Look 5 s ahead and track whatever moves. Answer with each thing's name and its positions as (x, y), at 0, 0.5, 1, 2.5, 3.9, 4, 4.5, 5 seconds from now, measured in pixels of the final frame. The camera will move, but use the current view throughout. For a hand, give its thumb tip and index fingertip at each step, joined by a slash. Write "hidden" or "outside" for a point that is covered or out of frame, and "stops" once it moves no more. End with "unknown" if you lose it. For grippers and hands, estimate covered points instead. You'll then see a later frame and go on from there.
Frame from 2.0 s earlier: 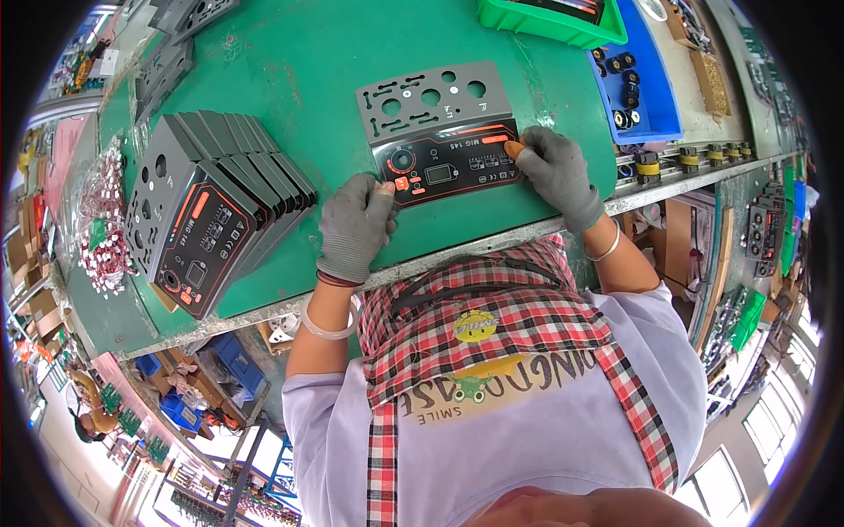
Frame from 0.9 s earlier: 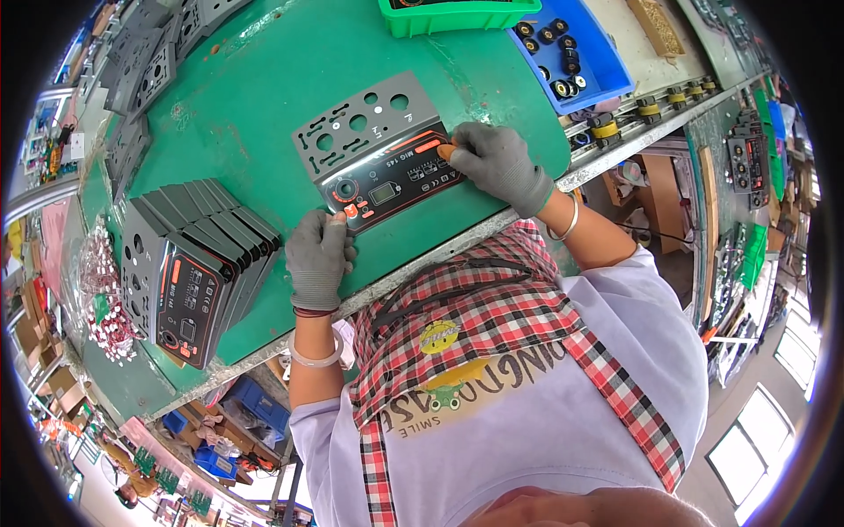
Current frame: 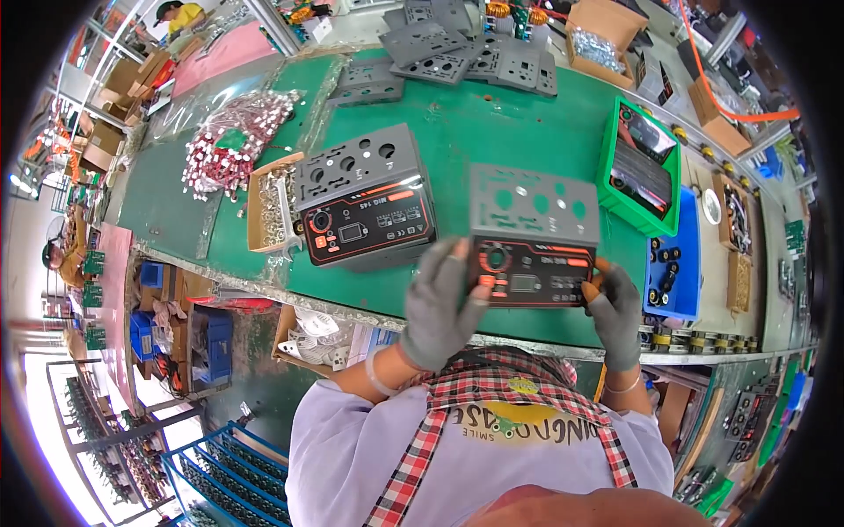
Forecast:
grey metal panel with black MIG 145 label: (533, 237) (363, 185) stops
grey metal panel with cut-outs: hidden hidden hidden (296, 33) (549, 253) stops
black and orange MIG 145 label: hidden hidden hidden hidden (603, 211) (557, 232) (516, 242) (501, 271)
white backing paper: hidden hidden hidden hidden hidden hidden (516, 239) (508, 293)
left hand: (484, 286)/(463, 245) (321, 231)/(308, 213) (263, 185)/(266, 167) (233, 40)/(227, 49) (543, 308)/(547, 274) (549, 311)/(541, 285) (531, 311)/(513, 295) (515, 341)/(512, 327)
right hand: (579, 287)/(587, 264) (433, 210)/(441, 183) (470, 234)/(478, 195) (630, 197)/(641, 166) (617, 224)/(619, 205) (566, 242)/(565, 222) (497, 292)/(514, 243) (516, 311)/(489, 300)

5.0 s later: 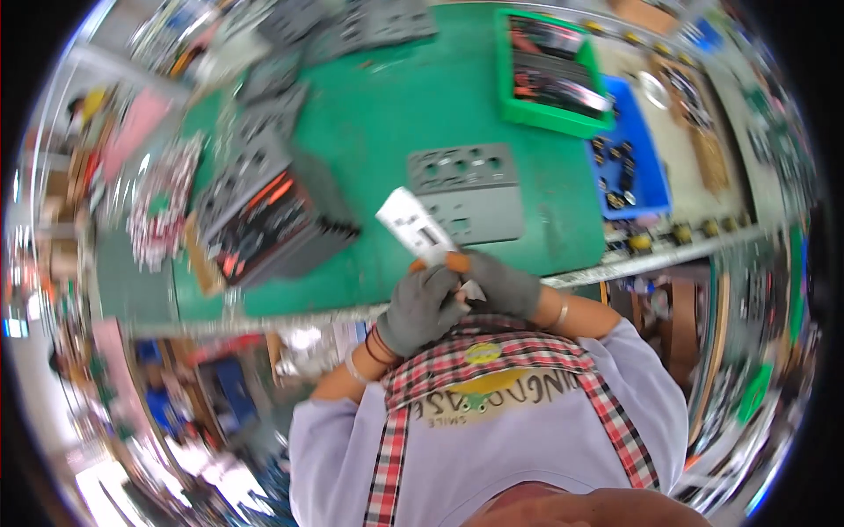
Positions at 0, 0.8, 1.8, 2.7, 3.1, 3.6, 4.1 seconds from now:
black and orange MIG 145 label: (419, 231) (437, 264) (459, 249) (469, 218) stops
white backing paper: (435, 250) (286, 337) hidden hidden hidden hidden hidden
left hand: (461, 296)/(452, 283) (301, 357)/(296, 356) (410, 276)/(404, 288) (421, 229)/(416, 242) unknown
right hand: (444, 266)/(421, 264) (480, 287)/(451, 248) (557, 224)/(535, 200) (522, 217)/(534, 224) stops

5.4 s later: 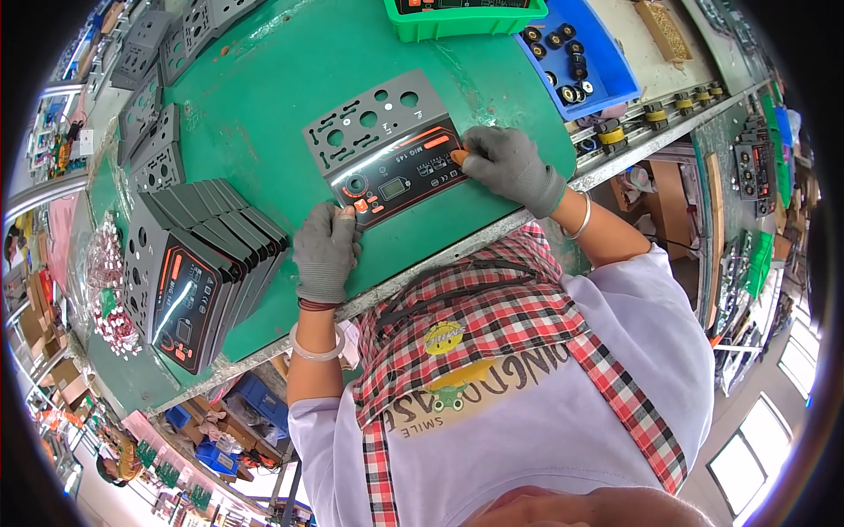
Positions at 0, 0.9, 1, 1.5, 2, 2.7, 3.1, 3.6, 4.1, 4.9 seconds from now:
stack of labelled grey panels: (231, 261) (231, 261) (231, 261) (231, 261) (232, 289) (187, 263) stops
grey metal panel with cut-outs: (386, 148) (228, 254) (157, 343) (146, 318) (166, 281) (127, 277) stops
black and orange MIG 145 label: (398, 174) (245, 332) (181, 415) (165, 348) (189, 304) (141, 294) stops
grey metal panel with cut-outs: (158, 152) (158, 152) (158, 152) (158, 152) (158, 152) (158, 152) (167, 149) (311, 93) (406, 199) (383, 147)
left hand: (349, 207)/(348, 225) (280, 301)/(221, 278) (213, 360)/(170, 341) (180, 344)/(164, 327) (215, 342)/(209, 299) (239, 331)/(219, 316) (275, 303)/(265, 301) (281, 300)/(270, 295) (398, 210)/(360, 163) (434, 190)/(412, 131)
right hand: (458, 156)/(475, 154) (419, 170)/(396, 109) (324, 212)/(285, 147) (211, 239)/(195, 193) (260, 225)/(240, 192) (184, 161)/(176, 137) (193, 145)/(177, 133) (340, 121)/(320, 92) (443, 19)/outside outside

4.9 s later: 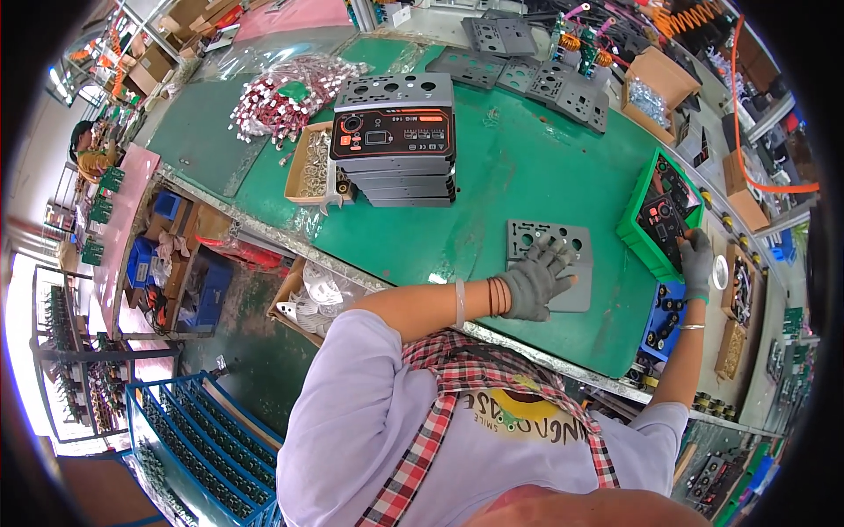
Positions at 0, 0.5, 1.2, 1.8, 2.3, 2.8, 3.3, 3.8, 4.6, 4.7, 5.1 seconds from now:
black and orange MIG 145 label: (663, 221) (682, 233) (561, 267) (532, 260) (518, 283) (532, 301) (542, 302) (526, 335) (558, 283) stops
white backing paper: hidden hidden hidden (522, 254) (488, 297) (316, 325) (325, 288) hidden hidden hidden hidden
left hand: (546, 315)/(569, 276) (518, 315)/(546, 273) (546, 333)/(541, 313) (521, 326)/(509, 318) (461, 288)/(459, 277) (294, 336)/(291, 334) (359, 316)/(350, 314) (481, 321)/(475, 329) (514, 268)/(502, 270) stops
right hand: (683, 237)/(687, 235) (695, 242)/(697, 237) (553, 284)/(555, 264) (520, 293)/(500, 281) (508, 310)/(497, 275) (561, 326)/(530, 305) (563, 345)/(545, 305) (536, 376)/(546, 321) (590, 305)/(595, 311) stops

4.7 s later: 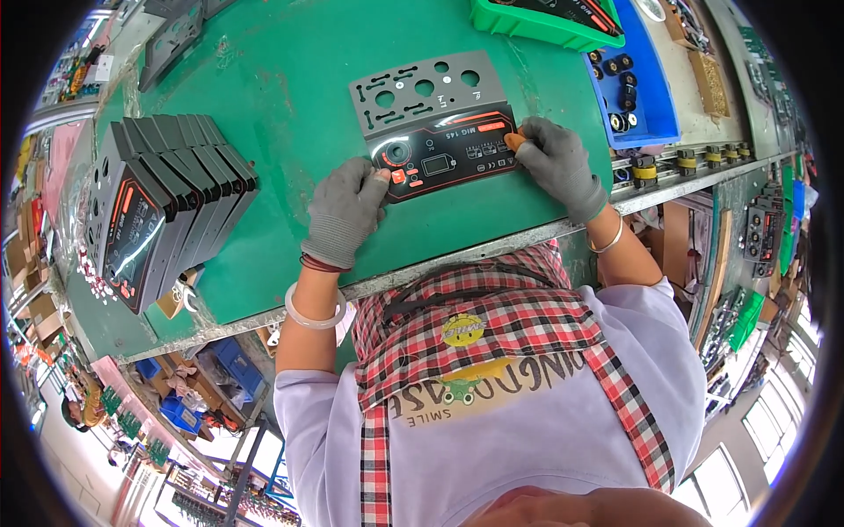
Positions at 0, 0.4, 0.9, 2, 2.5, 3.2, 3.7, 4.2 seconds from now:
grey metal panel with cut-outs: (433, 124) (433, 124) (433, 124) (433, 119) (416, 131) (403, 147) stops
black and orange MIG 145 label: (443, 155) (442, 154) (443, 155) (443, 149) (424, 164) (415, 179) stops
grey metal panel with cut-outs: outside outside outside outside outside outside (220, 33) (254, 12)
left hand: (384, 171)/(377, 186) (384, 170)/(376, 186) (386, 171)/(377, 187) (378, 169)/(371, 187) (382, 192)/(349, 153) (396, 217)/(363, 175) (344, 192)/(292, 162) (323, 143)/(313, 121)
right hand: (512, 139)/(525, 140) (511, 140)/(521, 139) (510, 139)/(522, 142) (501, 143)/(518, 144) (488, 146)/(498, 129) outside (337, 44)/outside (365, 46)/outside

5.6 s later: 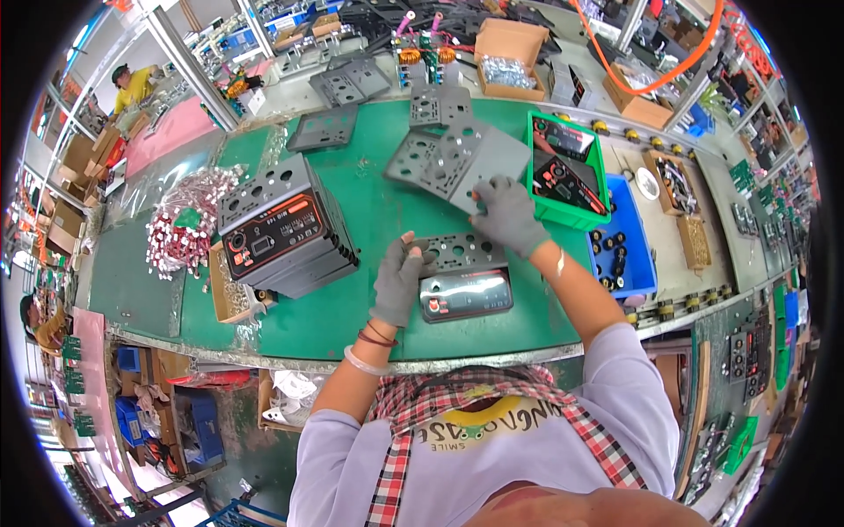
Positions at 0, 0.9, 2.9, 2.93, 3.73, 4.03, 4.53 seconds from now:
grey metal panel with cut-outs: (477, 165) (462, 167) (474, 167) (479, 172) (464, 267) stops
grey metal panel with cut-outs: (422, 159) (415, 183) (395, 171) stops
left hand: (413, 243)/(413, 231) (418, 220)/(410, 219) (402, 210)/(393, 203) (411, 217)/(402, 207) (435, 275)/(411, 252) (430, 277)/(408, 253) (412, 277)/(403, 258)
right hand: (479, 215)/(482, 192) (501, 204)/(492, 188) (479, 231)/(500, 202) (482, 240)/(504, 211) (504, 279)/(516, 262) (500, 273)/(514, 256) (546, 222)/(558, 202)

